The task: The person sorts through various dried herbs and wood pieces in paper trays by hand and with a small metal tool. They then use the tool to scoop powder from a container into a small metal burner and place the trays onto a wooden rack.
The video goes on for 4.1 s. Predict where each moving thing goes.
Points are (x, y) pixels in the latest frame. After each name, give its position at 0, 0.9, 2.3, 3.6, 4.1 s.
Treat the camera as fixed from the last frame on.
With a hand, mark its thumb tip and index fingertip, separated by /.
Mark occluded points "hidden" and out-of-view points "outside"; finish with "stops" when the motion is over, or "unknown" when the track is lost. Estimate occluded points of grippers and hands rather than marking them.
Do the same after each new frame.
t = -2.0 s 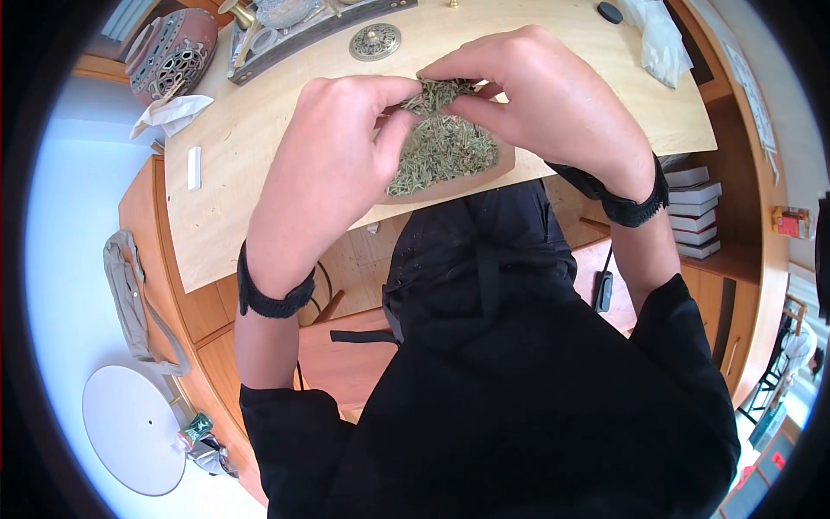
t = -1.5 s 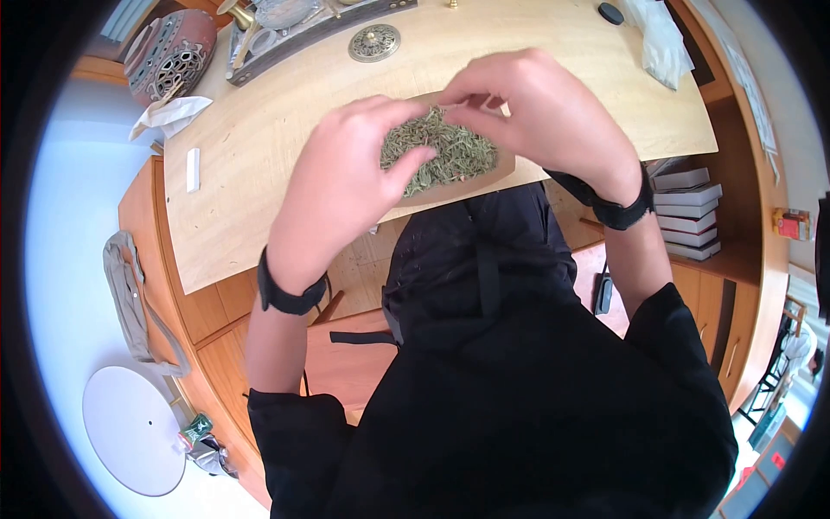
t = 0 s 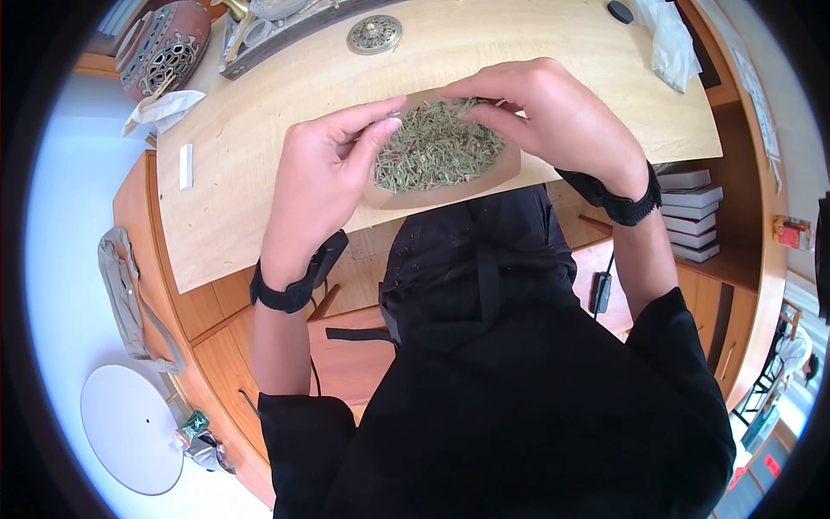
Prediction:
paper tray of green dried herbs: (438, 148) (429, 139) (287, 162) (256, 181) (256, 181)
paper tray of black sticks: hidden hidden hidden (548, 93) (426, 165)
left hand: (389, 126)/(399, 104) (423, 156)/(418, 136) (290, 222)/(284, 219) (396, 217)/(380, 198) (395, 184)/(392, 166)
right hand: (475, 113)/(448, 91) (458, 152)/(448, 142) outside (625, 88)/(607, 94) (484, 122)/(470, 100)

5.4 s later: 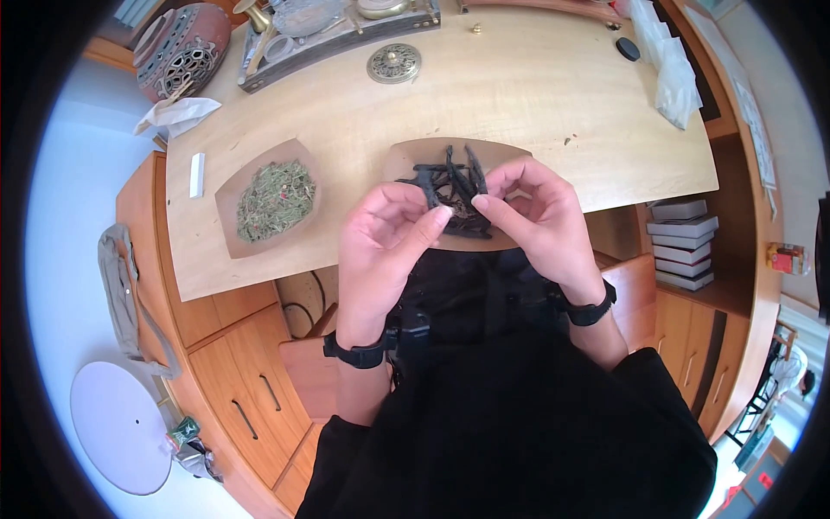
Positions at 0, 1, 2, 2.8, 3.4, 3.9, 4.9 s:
black dried stick: (428, 189) (449, 186) (459, 188) (453, 197) (449, 184) (462, 183) hidden
black dried stick: (476, 173) (494, 166) (484, 191) (471, 203) (471, 190) (466, 189) hidden
left hand: (433, 206)/(436, 186) (433, 202)/(430, 190) (433, 203)/(437, 193) (453, 217)/(455, 206) (463, 198)/(462, 182) (467, 201)/(459, 185) (320, 212)/(314, 203)
right hand: (483, 196)/(485, 183) (503, 184)/(505, 163) (497, 196)/(496, 179) (487, 208)/(482, 193) (482, 207)/(479, 185) (475, 216)/(473, 192) (510, 241)/(505, 227)

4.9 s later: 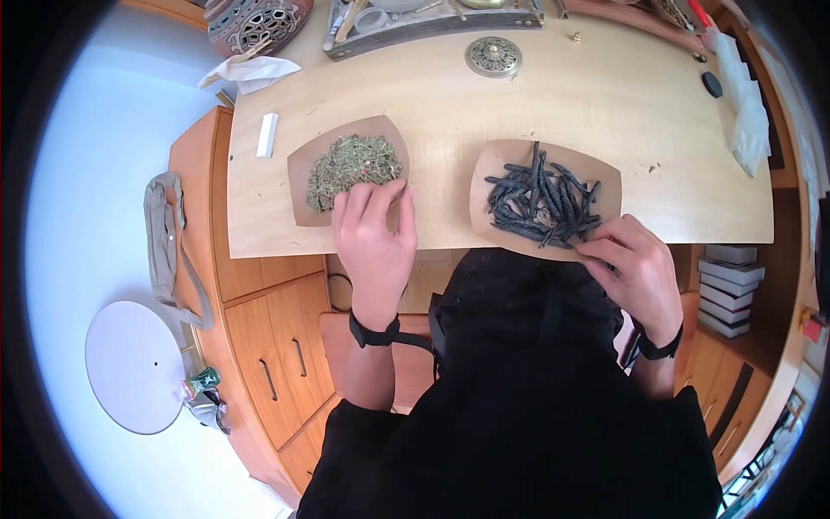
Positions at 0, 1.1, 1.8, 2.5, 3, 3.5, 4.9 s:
paper tray of green dried herbs: (350, 169) (296, 176) stops
paper tray of black sticks: (545, 199) (407, 146) (399, 147) stops
paper tray of small wood chips: hidden hidden hidden hidden (659, 65) (560, 199) (540, 196)
thin brass spoon: hidden hidden hidden hidden (631, 65) (558, 198) (628, 182)
left hand: (406, 195)/(401, 186) (338, 199)/(335, 188) (338, 177)/(319, 137) outside (652, 126)/(646, 141) (582, 261)/(587, 283) (517, 249)/(526, 232)
right hand: (590, 260)/(589, 247) (479, 190)/(468, 187) (661, 163)/(646, 117) unknown

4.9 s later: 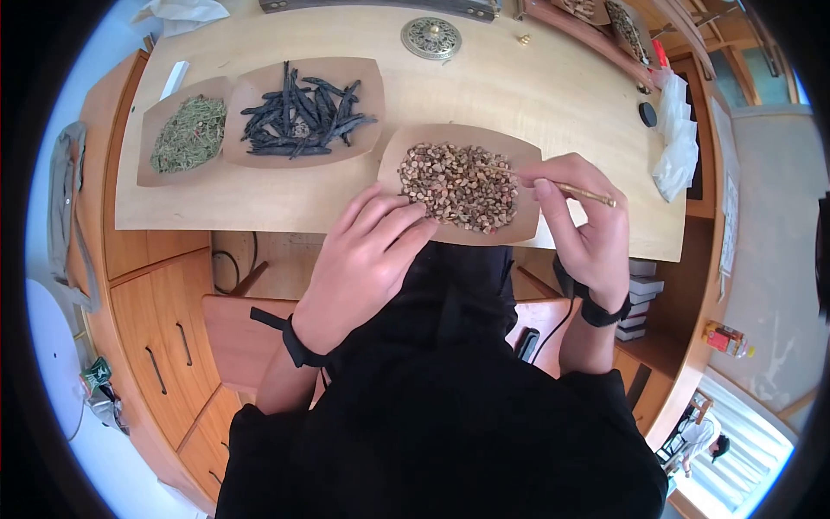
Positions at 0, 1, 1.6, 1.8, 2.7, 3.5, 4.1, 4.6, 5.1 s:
thin brass spoon: (551, 186) (541, 201) (526, 190) (534, 219) (471, 237) (478, 210) (476, 246) (523, 241) (511, 209)
right hand: (535, 185)/(526, 173) (545, 205)/(535, 194) (522, 194)/(513, 183) (536, 222)/(528, 212) (478, 256)/(472, 236) (486, 225)/(477, 209) (477, 260)/(470, 242) (523, 238)/(515, 226) (515, 217)/(507, 200)

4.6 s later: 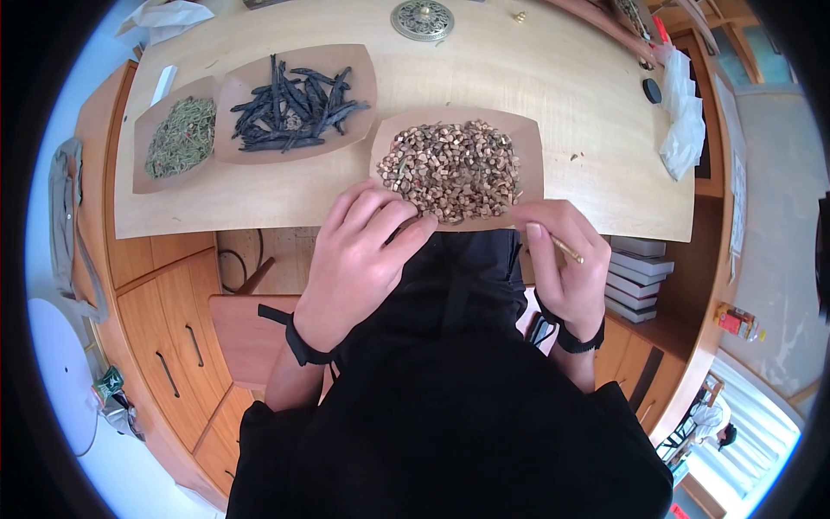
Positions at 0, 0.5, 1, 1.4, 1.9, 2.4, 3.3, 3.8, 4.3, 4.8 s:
paper tray of small wood chips: (454, 169) (452, 169) (454, 168) (471, 166) stops
thin brass spoon: (529, 224) (515, 191) (546, 213) (519, 211) (547, 198) (555, 194) (544, 198) (525, 191) (554, 196) (522, 194)
left hand: (407, 237)/(425, 220) (406, 239)/(426, 221) (421, 232)/(431, 215) (444, 239)/(453, 192) (421, 219)/(436, 130) (247, 178)/(358, 109) (447, 165)/(444, 130) (374, 103)/(453, 125) (396, 120)/(437, 119) (399, 115)/(448, 131)
right hand: (529, 221)/(520, 208) (519, 199)/(510, 181) (567, 217)/(550, 211) (533, 208)/(515, 200) (590, 200)/(558, 189) (609, 213)/(577, 193) (565, 197)/(546, 187) (555, 184)/(526, 182) (583, 196)/(560, 187) (547, 188)/(522, 187)

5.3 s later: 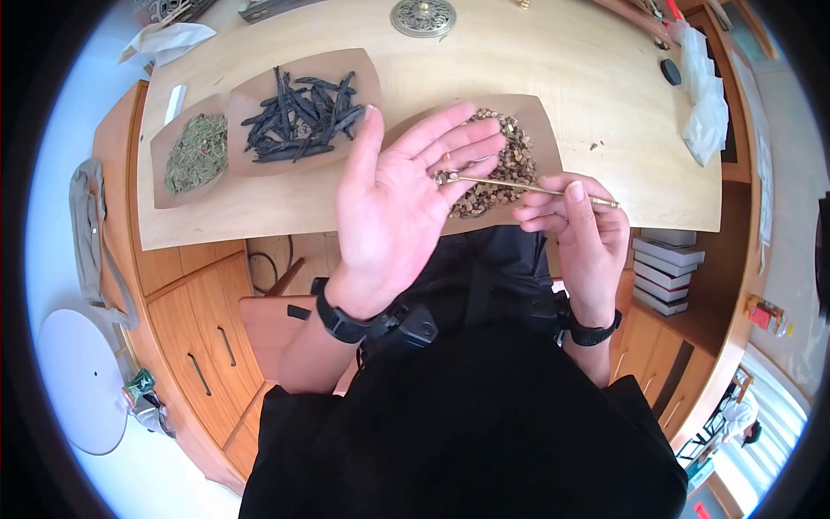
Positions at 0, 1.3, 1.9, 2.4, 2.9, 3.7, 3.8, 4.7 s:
paper tray of small wood chips: (480, 163) (480, 163) (480, 163) (472, 162) (462, 164) (478, 150) (483, 138) (474, 90)
thin brass spoon: (529, 188) (517, 228) (588, 189) (529, 228) (516, 178) (558, 165) (564, 154) (509, 123)
few small wood chips: (444, 173) (427, 188) hidden hidden hidden hidden hidden hidden
left hand: (369, 109)/(471, 109) (321, 126)/(463, 74) (435, 135)/(494, 92) (430, 237)/(436, 213) (415, 240)/(426, 232) (421, 219)/(437, 206) (426, 201)/(441, 188) (416, 148)/(421, 146)
right hand: (575, 185)/(540, 178) (578, 251)/(540, 234) (619, 210)/(599, 194) (540, 236)/(527, 227) (522, 195)/(513, 171) (581, 168)/(573, 160) (587, 155)/(581, 151) (546, 153)/(543, 138)

